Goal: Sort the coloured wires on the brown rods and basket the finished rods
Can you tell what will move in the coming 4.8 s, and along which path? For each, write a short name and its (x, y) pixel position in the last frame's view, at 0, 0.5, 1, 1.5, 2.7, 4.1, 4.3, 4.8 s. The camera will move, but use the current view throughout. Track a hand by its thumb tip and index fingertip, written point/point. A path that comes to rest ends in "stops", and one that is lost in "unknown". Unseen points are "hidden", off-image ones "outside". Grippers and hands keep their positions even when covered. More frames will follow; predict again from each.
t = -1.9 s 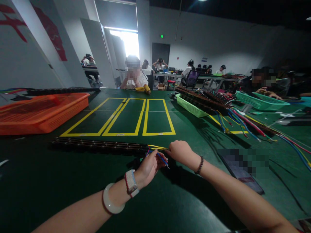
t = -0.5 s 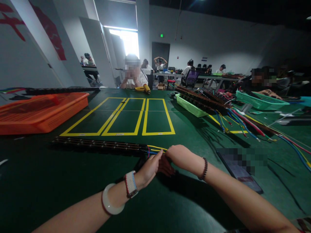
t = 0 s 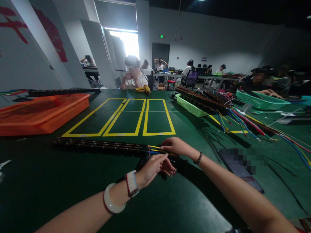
left hand: (169, 154)/(173, 166) (166, 152)/(170, 161) (160, 148)/(161, 150) (159, 149)/(159, 150) (161, 150)/(164, 150) stops
right hand: (162, 148)/(162, 147) (164, 150)/(162, 153) (161, 154)/(161, 155) (160, 160)/(156, 152) (169, 159)/(168, 159) (170, 144)/(172, 144) (169, 145)/(172, 145) (165, 156)/(175, 155)

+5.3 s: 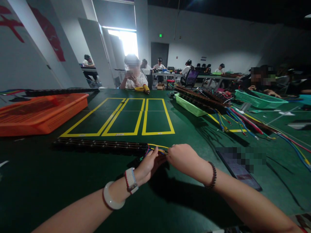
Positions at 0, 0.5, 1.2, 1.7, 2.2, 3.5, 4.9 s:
left hand: (160, 148)/(163, 150) (158, 149)/(160, 153) (159, 149)/(163, 153) (167, 155)/(169, 161) (169, 156)/(171, 167) (165, 151)/(169, 163) (160, 150)/(164, 149)
right hand: (169, 155)/(172, 157) (169, 150)/(174, 148) (170, 167)/(167, 164) (172, 156)/(170, 160) (173, 149)/(171, 152) (164, 150)/(162, 152) (168, 153)/(170, 154)

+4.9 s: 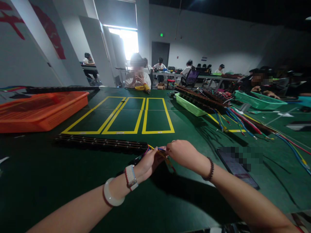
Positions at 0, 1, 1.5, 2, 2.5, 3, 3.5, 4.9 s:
right hand: (167, 151)/(170, 153) (160, 155)/(161, 154) (165, 158)/(163, 156) (170, 148)/(171, 149) (165, 141)/(168, 142) (159, 150)/(165, 149) (165, 152)/(163, 151) (166, 161)/(162, 156)

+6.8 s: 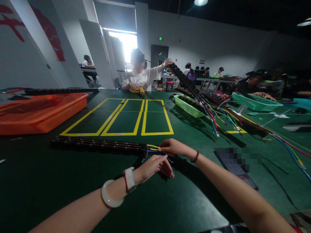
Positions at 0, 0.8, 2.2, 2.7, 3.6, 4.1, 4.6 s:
left hand: (169, 156)/(173, 171) (164, 150)/(170, 167) (159, 149)/(161, 152) (159, 149)/(163, 146) (157, 147)/(161, 148) (157, 147)/(159, 150) (157, 148)/(163, 148)
right hand: (158, 150)/(159, 149) (161, 153)/(160, 154) (162, 156)/(165, 155) (163, 158)/(160, 152) (169, 146)/(168, 145) (169, 143)/(166, 143) (166, 162)/(162, 152)

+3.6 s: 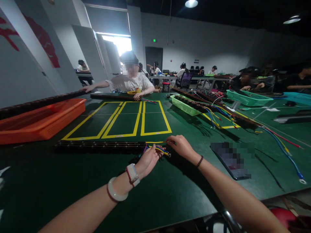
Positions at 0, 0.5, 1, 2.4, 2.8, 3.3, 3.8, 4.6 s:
left hand: (157, 145)/(160, 146) (156, 145)/(158, 147) (157, 146)/(162, 146) (156, 145)/(157, 151) (156, 146)/(158, 150) (156, 145)/(160, 149) (165, 148)/(167, 159) (164, 148)/(166, 159)
right hand: (168, 143)/(167, 143) (167, 141)/(164, 142) (165, 158)/(161, 149) (165, 148)/(162, 147) (164, 153)/(161, 146) (164, 156)/(159, 155) (166, 150)/(162, 150) (165, 143)/(163, 141)

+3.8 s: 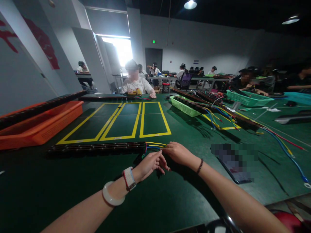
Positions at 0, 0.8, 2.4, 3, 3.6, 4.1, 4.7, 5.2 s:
left hand: (164, 151)/(166, 163) (162, 151)/(165, 162) (156, 148)/(155, 150) (157, 146)/(164, 144) (155, 146)/(160, 147) (156, 147)/(161, 146) (156, 147)/(159, 148) (155, 145)/(159, 149)
right hand: (165, 153)/(161, 153) (164, 145)/(162, 143) (153, 156)/(154, 154) (155, 150)/(155, 158) (157, 151)/(162, 154) (159, 154)/(157, 152) (162, 175)/(167, 169) (166, 161)/(160, 157)

